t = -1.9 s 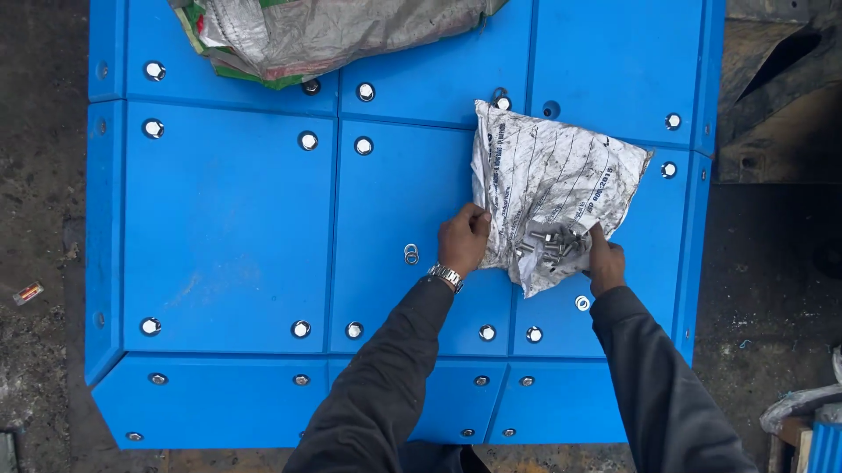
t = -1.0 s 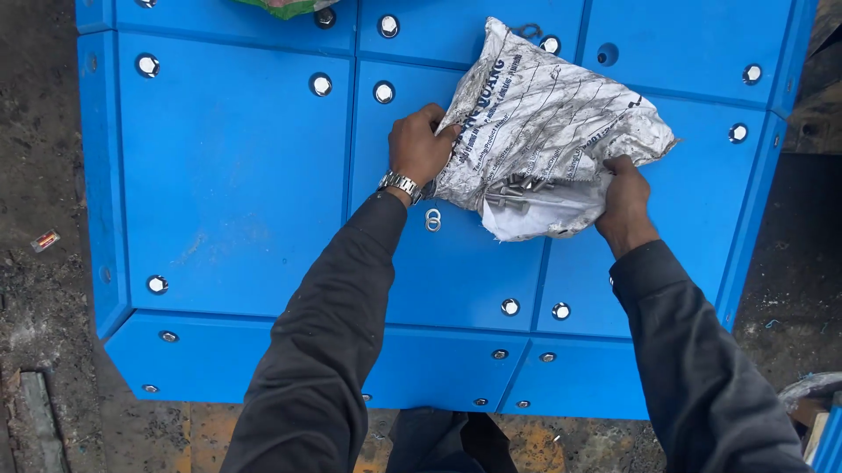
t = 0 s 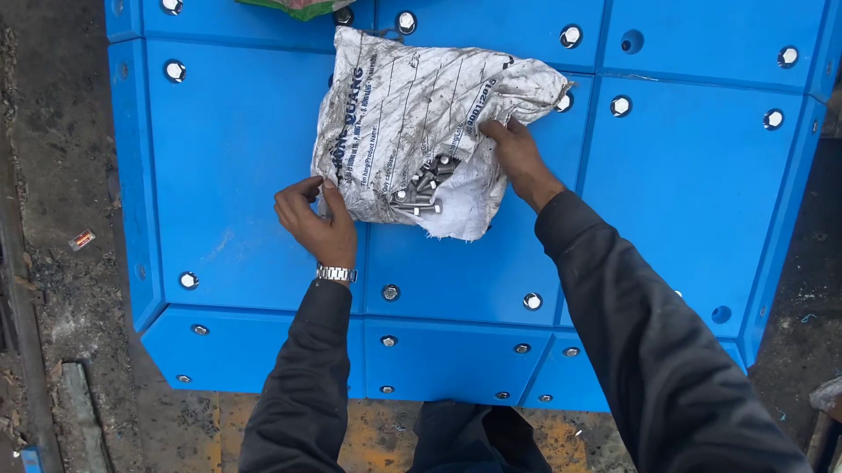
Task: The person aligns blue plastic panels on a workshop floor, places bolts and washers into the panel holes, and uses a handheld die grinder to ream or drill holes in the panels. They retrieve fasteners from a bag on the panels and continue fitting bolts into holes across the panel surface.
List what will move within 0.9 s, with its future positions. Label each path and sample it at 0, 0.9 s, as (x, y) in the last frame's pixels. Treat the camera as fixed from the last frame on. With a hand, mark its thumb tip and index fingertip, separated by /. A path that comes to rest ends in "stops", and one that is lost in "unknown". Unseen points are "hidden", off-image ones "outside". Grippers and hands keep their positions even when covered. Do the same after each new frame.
white woven sack of bolts: (424, 131) (458, 83)
left hand: (328, 180)/(320, 183) (483, 223)/(470, 189)
right hand: (491, 126)/(488, 121) (558, 433)/(550, 440)

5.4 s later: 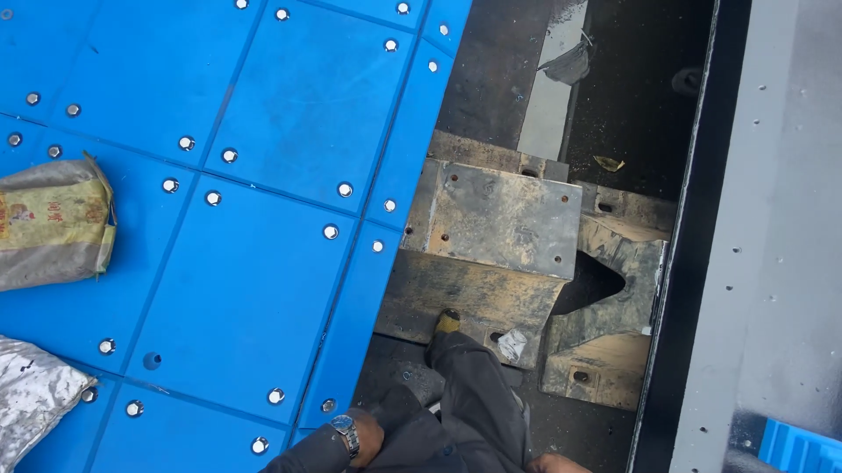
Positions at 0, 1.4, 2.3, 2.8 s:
left hand: (356, 453)/(356, 451) outside outside outside
right hand: outside (605, 40)/(613, 53) outside outside

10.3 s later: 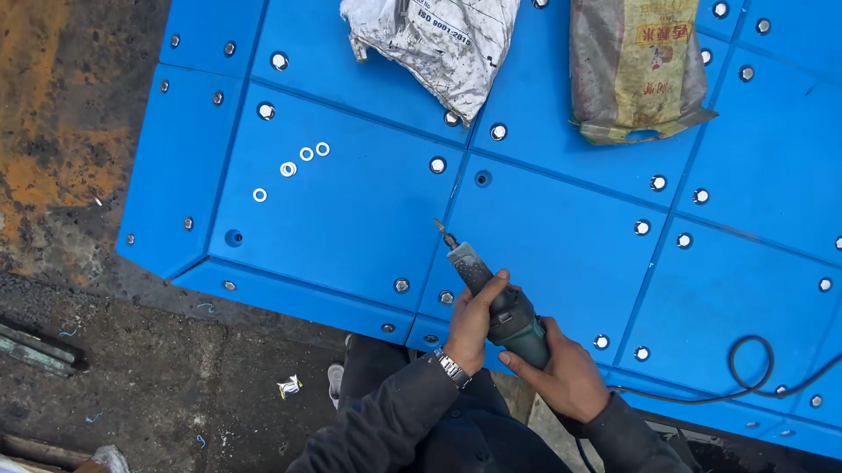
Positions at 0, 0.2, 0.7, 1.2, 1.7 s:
green Makita die grinder: (516, 326) (511, 305) (524, 287) (534, 279) (507, 236)
left hand: (495, 275)/(507, 286) (498, 255)/(509, 266) (500, 228)/(507, 238) (490, 222)/(495, 227) (494, 205)/(513, 211)
right hand: (506, 360)/(531, 324) (504, 353)/(536, 306) (524, 296)/(550, 306) (485, 354)/(505, 332) (494, 283)/(535, 244)

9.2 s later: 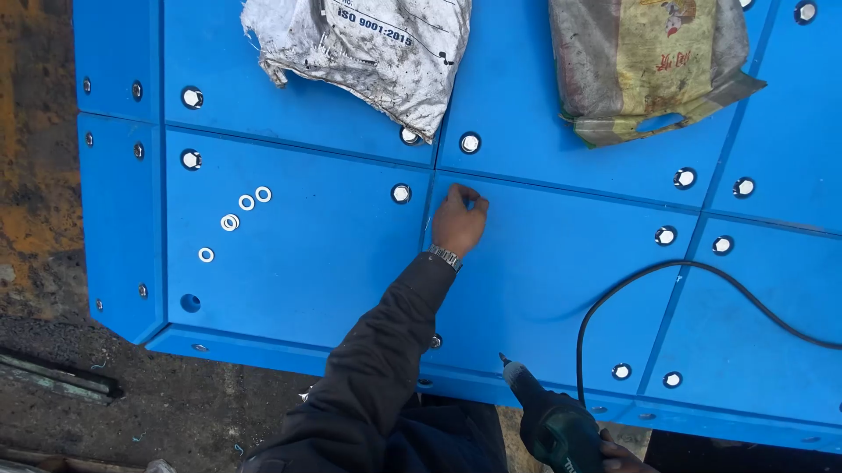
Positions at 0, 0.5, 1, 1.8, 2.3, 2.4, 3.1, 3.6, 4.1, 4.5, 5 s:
green Makita die grinder: hidden (557, 439) (299, 435) (127, 405) (134, 391) (136, 386) (202, 374) (210, 376) stops
left hand: (487, 207)/(469, 198) (336, 285)/(352, 290) (287, 357)/(342, 363) (210, 316)/(205, 297) (218, 324)/(207, 292) (217, 325)/(206, 294) (216, 314)/(251, 316) stops

